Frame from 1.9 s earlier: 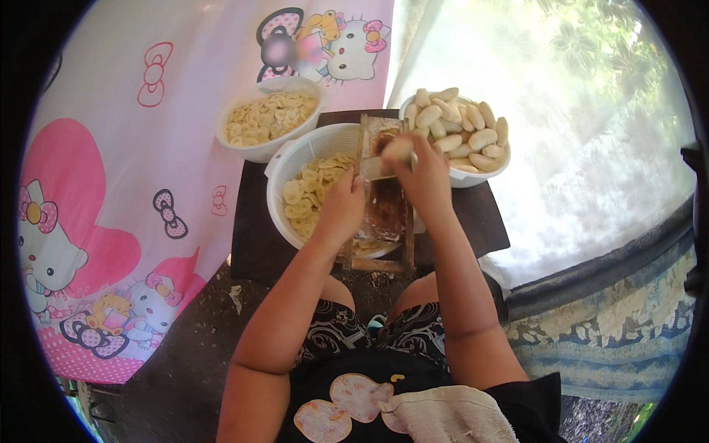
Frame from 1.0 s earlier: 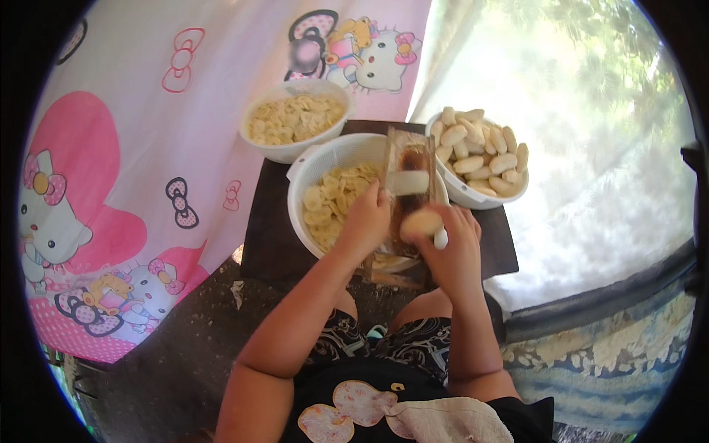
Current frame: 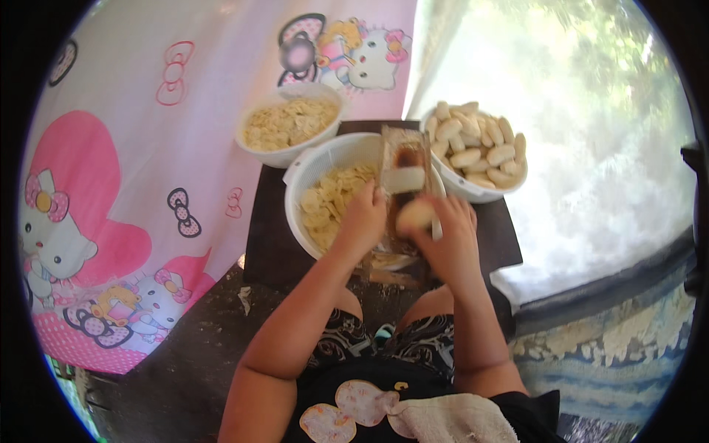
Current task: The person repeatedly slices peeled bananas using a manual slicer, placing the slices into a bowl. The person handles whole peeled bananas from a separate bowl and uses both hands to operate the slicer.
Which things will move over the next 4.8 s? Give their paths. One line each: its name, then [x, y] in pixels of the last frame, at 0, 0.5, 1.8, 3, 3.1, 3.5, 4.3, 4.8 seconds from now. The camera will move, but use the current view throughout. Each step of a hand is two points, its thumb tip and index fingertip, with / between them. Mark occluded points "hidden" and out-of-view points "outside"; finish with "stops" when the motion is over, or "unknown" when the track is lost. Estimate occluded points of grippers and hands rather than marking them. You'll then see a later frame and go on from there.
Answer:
peeled banana: [415, 216] [415, 205] [417, 191] [413, 165] [411, 216] [405, 168] [405, 181] [404, 183]
right hand: [408, 213]/[426, 185] [405, 205]/[426, 182] [408, 199]/[423, 174] [410, 172]/[416, 158] [413, 215]/[416, 194] [406, 176]/[408, 161] [409, 183]/[407, 174] [408, 188]/[409, 175]

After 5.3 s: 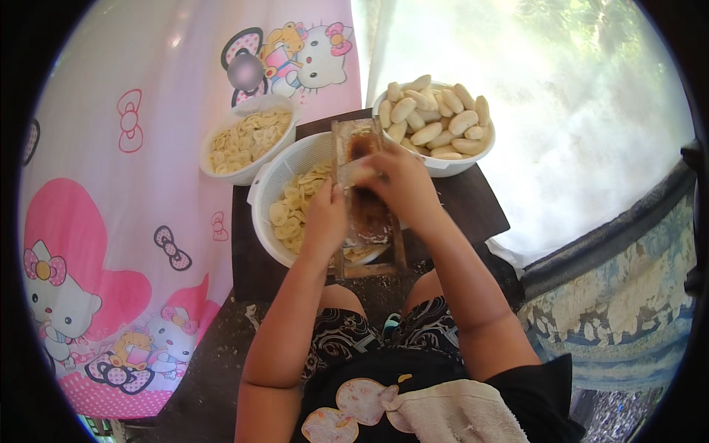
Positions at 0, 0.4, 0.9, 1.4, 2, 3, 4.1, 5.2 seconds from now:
peeled banana: [363, 175] [373, 211] [371, 203] [360, 142] [354, 140] [366, 203] [359, 154] [364, 147]
right hand: [368, 180]/[367, 167] [374, 204]/[377, 193] [375, 194]/[376, 183] [362, 147]/[365, 135] [361, 145]/[363, 143] [375, 199]/[374, 191] [363, 157]/[363, 150] [365, 156]/[364, 146]

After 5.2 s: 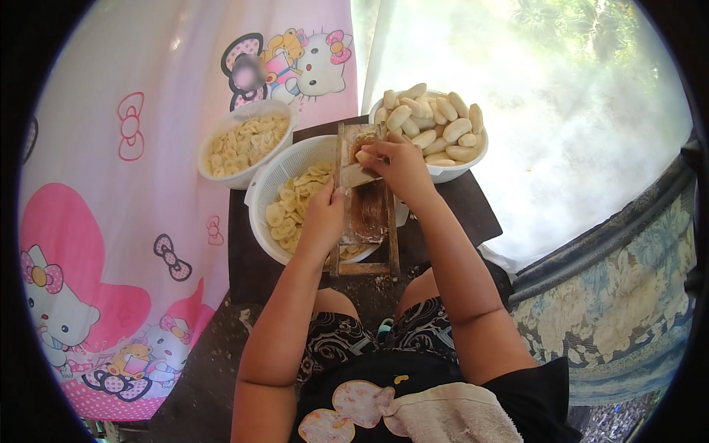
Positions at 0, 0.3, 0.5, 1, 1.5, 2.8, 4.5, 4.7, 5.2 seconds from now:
peeled banana: [364, 157] [365, 155] [370, 190] [369, 171] [369, 168] [372, 197] [370, 193] [367, 169] [368, 189]
right hand: [365, 166]/[365, 155] [368, 163]/[365, 148] [371, 195]/[366, 180] [370, 179]/[368, 163] [367, 176]/[367, 160] [371, 199]/[370, 183] [366, 189]/[371, 176] [366, 172]/[371, 162] [368, 187]/[372, 177]

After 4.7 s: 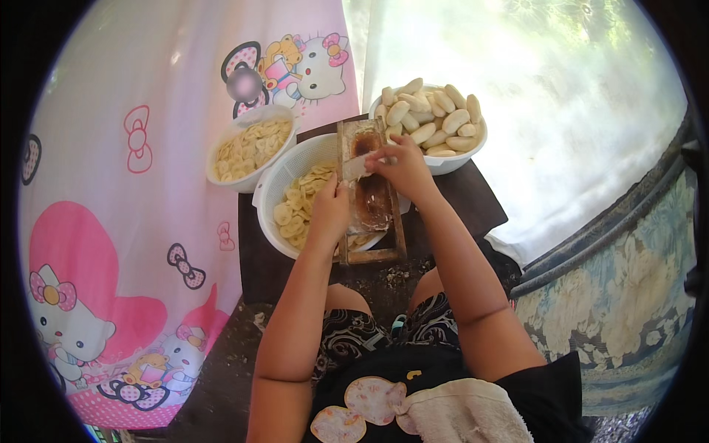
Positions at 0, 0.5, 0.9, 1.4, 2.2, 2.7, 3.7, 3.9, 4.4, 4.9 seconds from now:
wooden slicer with metal blade: [368, 190] [369, 190] [370, 189] [371, 188] [309, 182] [272, 165] [355, 196] [361, 195] [368, 191] [367, 191]
peeled banana: [370, 166] [372, 185] [370, 165] hidden hidden hidden hidden hidden hidden hidden
peeled banana: [422, 133] [422, 133] [422, 133] [422, 133] [422, 133] [422, 133] [419, 136] [416, 129] [393, 148] [365, 137]
left hand: [345, 181]/[343, 171] [344, 180]/[341, 171] [345, 180]/[340, 169] [346, 177]/[341, 169] [287, 170]/[300, 169] [257, 166]/[278, 163] [330, 190]/[326, 180] [335, 189]/[327, 177] [346, 186]/[341, 172] [342, 186]/[332, 176]
right hand: [369, 168]/[373, 159] [372, 183]/[375, 173] [368, 168]/[373, 159] [375, 240]/[368, 213] [430, 178]/[426, 173] [344, 258]/[344, 243] [419, 143]/[414, 131] [414, 132]/[412, 120] [385, 152]/[385, 133] [354, 155]/[359, 121]

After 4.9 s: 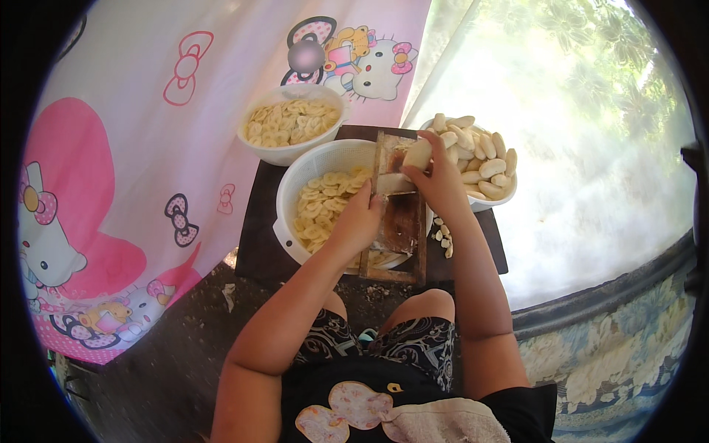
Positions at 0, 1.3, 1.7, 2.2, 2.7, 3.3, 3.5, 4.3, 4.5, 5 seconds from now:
peeled banana: [418, 156] [414, 217] [410, 170] [412, 159] [411, 138] [414, 218] [408, 153] [410, 203] [405, 176] [409, 203]
right hand: [404, 170]/[418, 140] [398, 213]/[418, 183] [396, 180]/[416, 158] [396, 173]/[417, 150] [400, 148]/[418, 124] [409, 223]/[417, 191] [403, 165]/[414, 139] [407, 212]/[417, 177] [402, 190]/[412, 162] [405, 208]/[416, 177]

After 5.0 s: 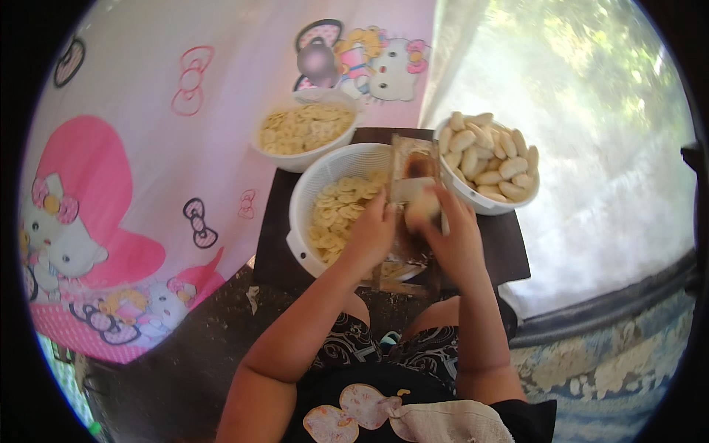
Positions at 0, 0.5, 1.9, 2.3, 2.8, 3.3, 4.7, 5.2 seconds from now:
peeled banana: [421, 208] [424, 240] [427, 160] [423, 154] [423, 169] [430, 207] [425, 187] [426, 163]
right hand: [418, 214]/[428, 180] [420, 240]/[433, 204] [419, 175]/[433, 148] [418, 170]/[431, 144] [417, 181]/[432, 154] [424, 216]/[438, 186] [421, 203]/[433, 175] [422, 176]/[433, 153]

